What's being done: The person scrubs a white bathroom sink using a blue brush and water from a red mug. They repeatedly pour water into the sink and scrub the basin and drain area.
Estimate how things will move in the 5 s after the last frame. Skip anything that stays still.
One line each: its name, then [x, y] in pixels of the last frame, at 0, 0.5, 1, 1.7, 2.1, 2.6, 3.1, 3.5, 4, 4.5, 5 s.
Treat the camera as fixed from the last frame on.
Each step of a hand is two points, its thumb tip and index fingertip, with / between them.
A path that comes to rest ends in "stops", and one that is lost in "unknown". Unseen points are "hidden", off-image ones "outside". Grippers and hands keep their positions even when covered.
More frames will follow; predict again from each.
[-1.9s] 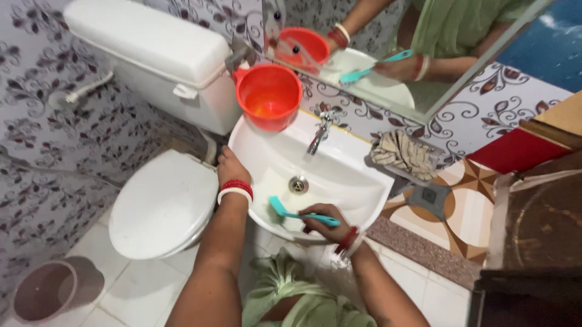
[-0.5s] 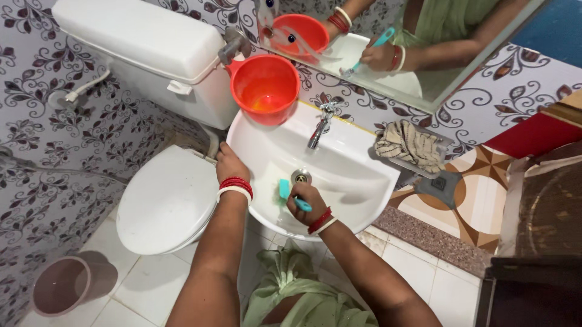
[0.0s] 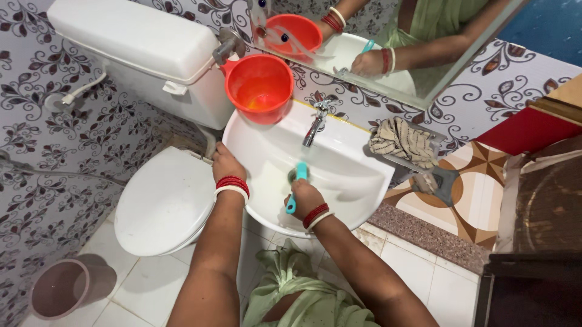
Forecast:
turquoise scrub brush: [296, 188] [292, 194] [294, 192] [297, 189] [295, 194] [305, 198] [286, 188] [316, 190] [309, 193] [308, 193] [313, 191]
right hand: [289, 197]/[293, 194] [296, 188]/[293, 192] [294, 191]/[293, 192] [297, 189]/[296, 190] [297, 191]/[295, 194] [306, 193]/[305, 197] [282, 197]/[284, 190] [312, 185]/[315, 191] [309, 187]/[308, 192] [308, 190]/[306, 191] [311, 185]/[310, 191]

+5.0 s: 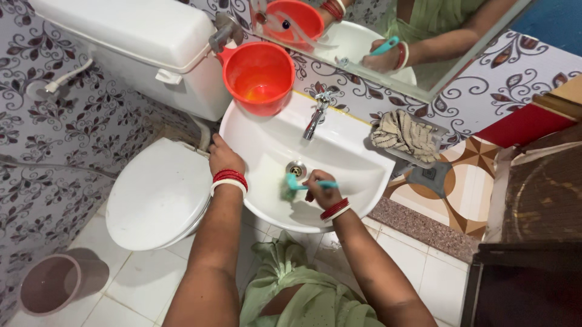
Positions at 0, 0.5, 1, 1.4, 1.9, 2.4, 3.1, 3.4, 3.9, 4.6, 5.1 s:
turquoise scrub brush: [311, 186] [315, 189] [352, 202] [295, 198] [319, 211] [356, 209] [349, 203] [298, 207] [356, 189] [352, 222] [348, 225]
right hand: [309, 180]/[308, 185] [314, 176]/[314, 187] [343, 204]/[349, 201] [294, 191]/[294, 201] [313, 205]/[321, 211] [351, 208]/[357, 212] [341, 206]/[347, 210] [301, 203]/[298, 206] [357, 197]/[356, 188] [349, 227]/[356, 222] [345, 228]/[348, 224]

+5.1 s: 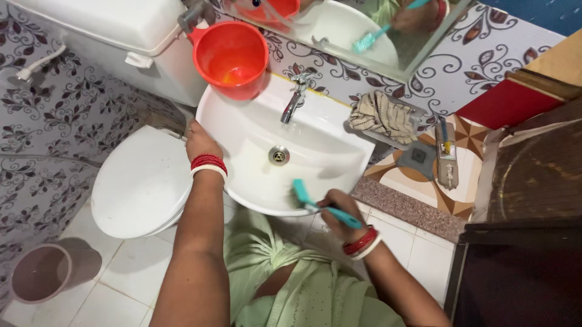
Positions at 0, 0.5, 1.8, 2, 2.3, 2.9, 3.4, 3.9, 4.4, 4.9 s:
turquoise scrub brush: [324, 209] [305, 200] [258, 176] [237, 144] [261, 155] [239, 144] [294, 181] [303, 176] [274, 187] [279, 195]
left hand: [210, 141]/[192, 123] [212, 139]/[193, 120] [218, 139]/[218, 123] [222, 143]/[226, 127] [225, 149]/[230, 138] [215, 136]/[220, 108] [215, 142]/[225, 127] [223, 146]/[228, 142] [227, 147]/[223, 149] [228, 150]/[227, 145]
right hand: [321, 212]/[324, 208] [308, 199]/[307, 202] [258, 174]/[260, 176] [230, 148]/[237, 144] [251, 162]/[258, 158] [238, 138]/[244, 143] [285, 187]/[291, 183] [296, 181]/[302, 178] [276, 188]/[277, 188] [288, 191]/[288, 193]

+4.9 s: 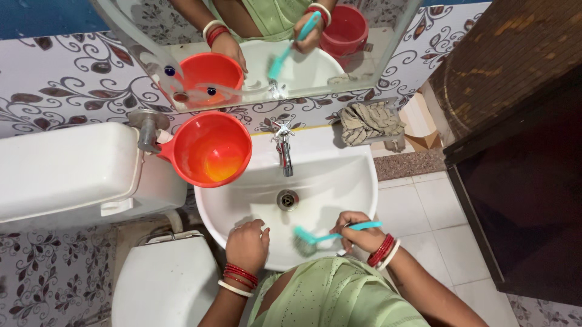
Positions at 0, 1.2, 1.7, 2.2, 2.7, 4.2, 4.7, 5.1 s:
turquoise scrub brush: [336, 235] [342, 231] [334, 235] [343, 226] [365, 191] [367, 218] [359, 221] [347, 231]
left hand: [268, 231]/[262, 226] [273, 233]/[261, 232] [274, 232]/[264, 230] [275, 231]/[265, 230] [274, 233]/[263, 229] [273, 231]/[265, 226] [245, 212]/[207, 189] [231, 189]/[204, 170]
right hand: [341, 227]/[342, 228] [347, 223]/[346, 227] [338, 231]/[339, 234] [345, 231]/[344, 227] [367, 202]/[364, 194] [366, 225]/[367, 219] [361, 222]/[359, 222] [349, 234]/[345, 232]

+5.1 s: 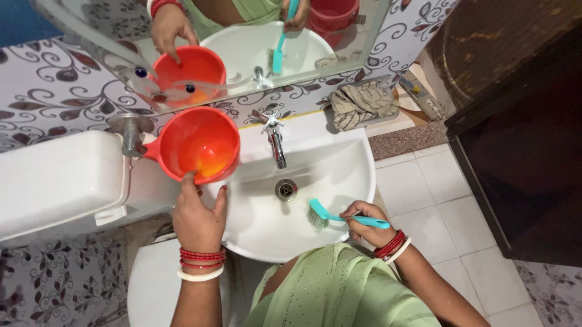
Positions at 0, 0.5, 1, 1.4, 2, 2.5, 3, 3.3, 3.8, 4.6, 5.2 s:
turquoise scrub brush: [347, 218] [349, 218] [372, 208] [305, 222] [336, 212] [284, 212] [331, 213] [277, 197] [338, 195] [301, 219] [319, 219]
red plastic mug: [198, 144] [205, 157] [268, 198] [271, 199] [239, 200] [211, 163] [197, 155] [204, 153] [201, 163] [226, 137] [226, 141]
left hand: [224, 188]/[193, 172] [224, 192]/[199, 186] [262, 235]/[257, 221] [267, 233]/[266, 222] [253, 227]/[250, 224] [233, 199]/[209, 190] [230, 182]/[189, 173] [233, 185]/[163, 176] [228, 190]/[154, 184] [249, 169]/[181, 147] [250, 183]/[186, 170]
right hand: [350, 221]/[345, 219] [350, 221]/[348, 220] [377, 211]/[372, 209] [306, 237]/[296, 225] [344, 209]/[337, 210] [296, 205]/[290, 208] [333, 212]/[327, 212] [280, 201]/[275, 196] [340, 203]/[338, 198] [308, 225]/[302, 221] [319, 226]/[316, 219]

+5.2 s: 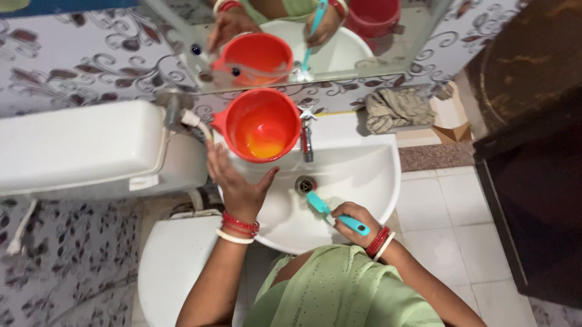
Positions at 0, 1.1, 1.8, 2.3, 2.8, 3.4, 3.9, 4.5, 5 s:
red plastic mug: [261, 125] [242, 131] [239, 133] [242, 126] stops
left hand: [276, 170]/[220, 147] [253, 169]/[214, 141] [248, 168]/[202, 140] [242, 165]/[215, 145] [247, 168]/[206, 143] [297, 154]/[284, 142] [312, 134]/[300, 120] [316, 128]/[306, 124] [311, 128]/[308, 125]

